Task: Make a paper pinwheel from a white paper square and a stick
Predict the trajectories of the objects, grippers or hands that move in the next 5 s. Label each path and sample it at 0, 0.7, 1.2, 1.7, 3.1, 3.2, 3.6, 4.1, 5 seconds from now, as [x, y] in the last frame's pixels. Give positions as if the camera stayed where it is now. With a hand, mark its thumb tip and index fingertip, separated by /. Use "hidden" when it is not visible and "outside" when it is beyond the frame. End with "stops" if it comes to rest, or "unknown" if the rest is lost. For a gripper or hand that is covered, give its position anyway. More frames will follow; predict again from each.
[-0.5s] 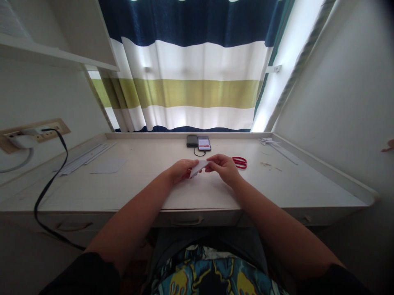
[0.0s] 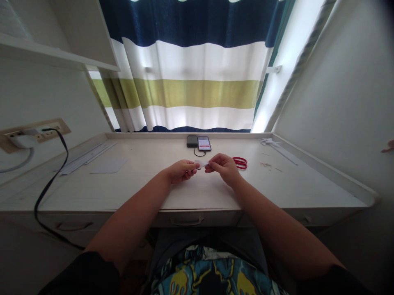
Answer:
folded white paper triangle: [201, 165] [198, 170] [199, 168] [200, 169] [202, 173] [202, 173] [208, 175] [202, 167] [205, 163]
left hand: [201, 165]/[197, 170] [205, 167]/[205, 173] [208, 171]/[206, 176] [208, 174]/[206, 178] [207, 177]/[207, 182] [207, 177]/[207, 182] [209, 173]/[206, 185] [203, 168]/[200, 179] [201, 169]/[200, 173]
right hand: [209, 164]/[210, 163] [206, 166]/[206, 164] [205, 167]/[208, 169] [204, 169]/[205, 171] [203, 172]/[208, 173] [203, 172]/[207, 172] [204, 166]/[207, 168] [206, 170]/[209, 175] [210, 165]/[208, 165]

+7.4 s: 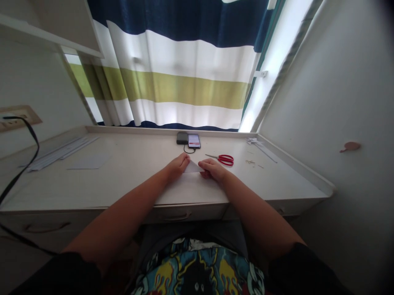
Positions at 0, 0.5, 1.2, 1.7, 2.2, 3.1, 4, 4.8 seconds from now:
folded white paper triangle: [193, 167] [193, 174] [187, 159] [195, 172] [195, 175] [179, 161] [194, 176] [197, 175]
left hand: [191, 159]/[190, 163] [196, 165]/[193, 167] [183, 153]/[181, 156] [196, 164]/[193, 167] [198, 168]/[194, 168] [179, 150]/[180, 151] [198, 169]/[193, 170] [197, 170]/[193, 171]
right hand: [196, 167]/[192, 168] [195, 169]/[192, 170] [195, 168]/[193, 169] [195, 165]/[194, 167] [195, 165]/[193, 164] [200, 159]/[196, 158] [194, 165]/[192, 165] [195, 166]/[192, 164]

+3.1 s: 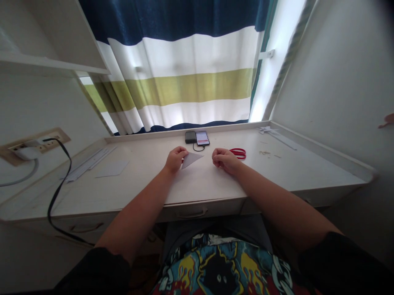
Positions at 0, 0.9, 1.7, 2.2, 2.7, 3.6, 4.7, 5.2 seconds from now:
folded white paper triangle: [190, 160] [206, 173] [209, 172] [208, 170] [207, 168] [203, 163] [200, 159] [201, 159]
left hand: [188, 149]/[189, 150] [209, 166]/[204, 167] [209, 167]/[205, 168] [207, 168]/[204, 171] [207, 169]/[203, 173] [204, 164]/[200, 166] [200, 162]/[199, 165] [201, 163]/[200, 166]
right hand: [210, 156]/[206, 154] [205, 162]/[203, 163] [206, 163]/[203, 162] [204, 161]/[203, 158] [204, 160]/[204, 157] [203, 162]/[203, 160] [205, 163]/[204, 162] [205, 163]/[204, 163]

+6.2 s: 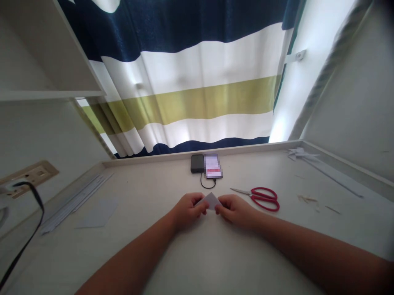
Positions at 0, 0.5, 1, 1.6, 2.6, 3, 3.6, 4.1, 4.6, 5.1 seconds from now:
folded white paper triangle: [211, 201] [211, 204] [212, 204] [210, 195] [213, 190] [211, 195] stops
left hand: [209, 205]/[207, 211] [207, 206]/[203, 212] [209, 209]/[208, 213] [209, 205]/[210, 197] [211, 197]/[207, 187] [209, 201]/[207, 192] [203, 196]/[204, 195] [202, 194]/[202, 192] [206, 199]/[203, 201] [211, 205]/[208, 198]
right hand: [216, 209]/[217, 215] [219, 212]/[221, 217] [217, 206]/[218, 210] [216, 197]/[213, 196] [216, 199]/[215, 187] [219, 198]/[215, 193] [222, 192]/[223, 201] [220, 193]/[224, 203] [219, 199]/[223, 203] [218, 205]/[220, 204]

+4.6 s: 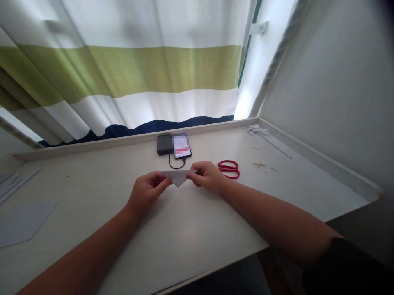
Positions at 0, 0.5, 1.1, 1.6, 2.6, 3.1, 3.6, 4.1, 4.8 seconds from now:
folded white paper triangle: [178, 177] [177, 176] [178, 176] [177, 176] [175, 173] [172, 176] [172, 183] [174, 184] [174, 180]
left hand: [172, 181]/[170, 183] [178, 185]/[175, 179] [181, 190]/[179, 184] [178, 188]/[173, 192] [174, 185]/[169, 188] [169, 183]/[167, 184] [163, 176]/[160, 184] [163, 177]/[160, 185] [161, 177]/[159, 179]
right hand: [187, 177]/[191, 180] [185, 184]/[188, 182] [185, 185]/[187, 186] [188, 178]/[188, 186] [186, 176]/[192, 181] [187, 177]/[191, 182] [187, 181]/[192, 185] [188, 182]/[193, 185] [187, 179]/[193, 179]

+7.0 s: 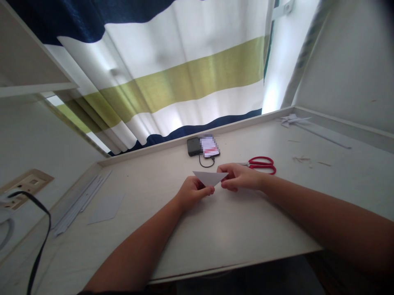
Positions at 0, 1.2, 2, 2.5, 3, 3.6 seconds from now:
folded white paper triangle: [210, 178] [212, 178] [212, 179] [214, 182] [212, 185] [212, 182]
left hand: [216, 191]/[215, 190] [219, 190]/[217, 186] [220, 194]/[220, 187] [220, 198]/[220, 191] [218, 200]/[218, 194] [209, 178]/[207, 179]
right hand: [221, 186]/[223, 181] [216, 191]/[215, 190] [219, 193]/[214, 190] [226, 184]/[229, 182] [226, 180]/[225, 179] [222, 190]/[223, 191]

